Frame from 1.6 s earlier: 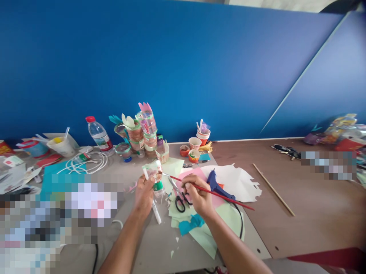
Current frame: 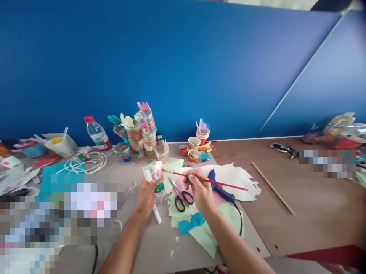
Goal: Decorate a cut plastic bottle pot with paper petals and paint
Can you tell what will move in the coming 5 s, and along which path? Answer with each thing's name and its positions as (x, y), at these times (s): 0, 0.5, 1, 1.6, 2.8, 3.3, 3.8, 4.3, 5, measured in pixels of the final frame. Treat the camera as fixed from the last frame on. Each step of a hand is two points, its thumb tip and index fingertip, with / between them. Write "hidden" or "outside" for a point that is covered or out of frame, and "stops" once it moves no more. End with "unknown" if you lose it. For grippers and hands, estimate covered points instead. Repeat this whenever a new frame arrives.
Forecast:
left hand: (156, 178)/(157, 172) (153, 175)/(160, 173) (152, 175)/(156, 175) (149, 175)/(155, 175) (154, 176)/(158, 175) stops

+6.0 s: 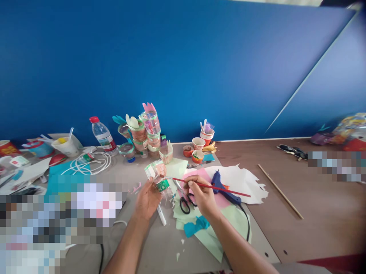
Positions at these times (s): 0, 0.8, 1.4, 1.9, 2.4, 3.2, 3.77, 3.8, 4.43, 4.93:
left hand: (154, 177)/(157, 173) (153, 176)/(158, 176) (157, 179)/(159, 180) (158, 178)/(160, 172) stops

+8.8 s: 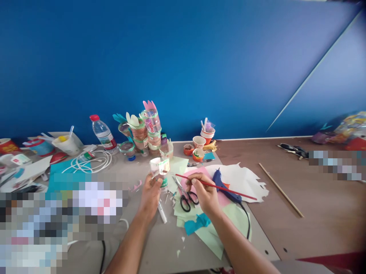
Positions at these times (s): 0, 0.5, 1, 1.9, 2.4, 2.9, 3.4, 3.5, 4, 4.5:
left hand: (162, 177)/(159, 172) (161, 177)/(157, 170) (162, 177)/(157, 169) (168, 180)/(164, 172) (169, 182)/(167, 176) (169, 181)/(167, 176) (171, 182)/(169, 178) (171, 182)/(169, 178) (169, 182)/(167, 179) (166, 181)/(164, 178)

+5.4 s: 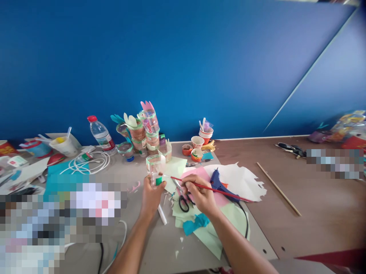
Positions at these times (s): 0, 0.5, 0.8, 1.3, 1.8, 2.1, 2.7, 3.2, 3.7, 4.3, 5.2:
long red paintbrush: (206, 187) (208, 189) (208, 189) (207, 188) (205, 187) (203, 196) (208, 197) (209, 191) (207, 186) stops

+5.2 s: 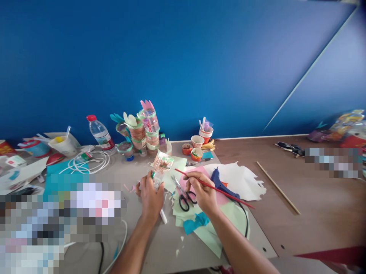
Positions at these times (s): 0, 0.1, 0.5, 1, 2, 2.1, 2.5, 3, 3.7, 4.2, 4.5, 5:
cut clear plastic bottle pot with green label: (161, 168) (161, 168) (159, 168) (158, 168) (157, 167) stops
long red paintbrush: (209, 186) (209, 186) (207, 188) (209, 192) (206, 193) (206, 190) (211, 184) (214, 181) (226, 182) (236, 133) (224, 132) (209, 129)
left hand: (160, 182)/(153, 171) (160, 182)/(153, 171) (160, 182)/(152, 171) (161, 181)/(156, 174) (163, 179)/(163, 176) unknown
right hand: (193, 178)/(187, 179) (193, 179)/(187, 180) (190, 181)/(184, 182) (189, 184)/(182, 184) (189, 183)/(182, 182) (189, 182)/(182, 182) (193, 177)/(187, 177) (197, 172)/(193, 172) (205, 165)/(204, 163) (214, 135)/(213, 134) (208, 137)/(206, 137) (202, 131)/(201, 134)

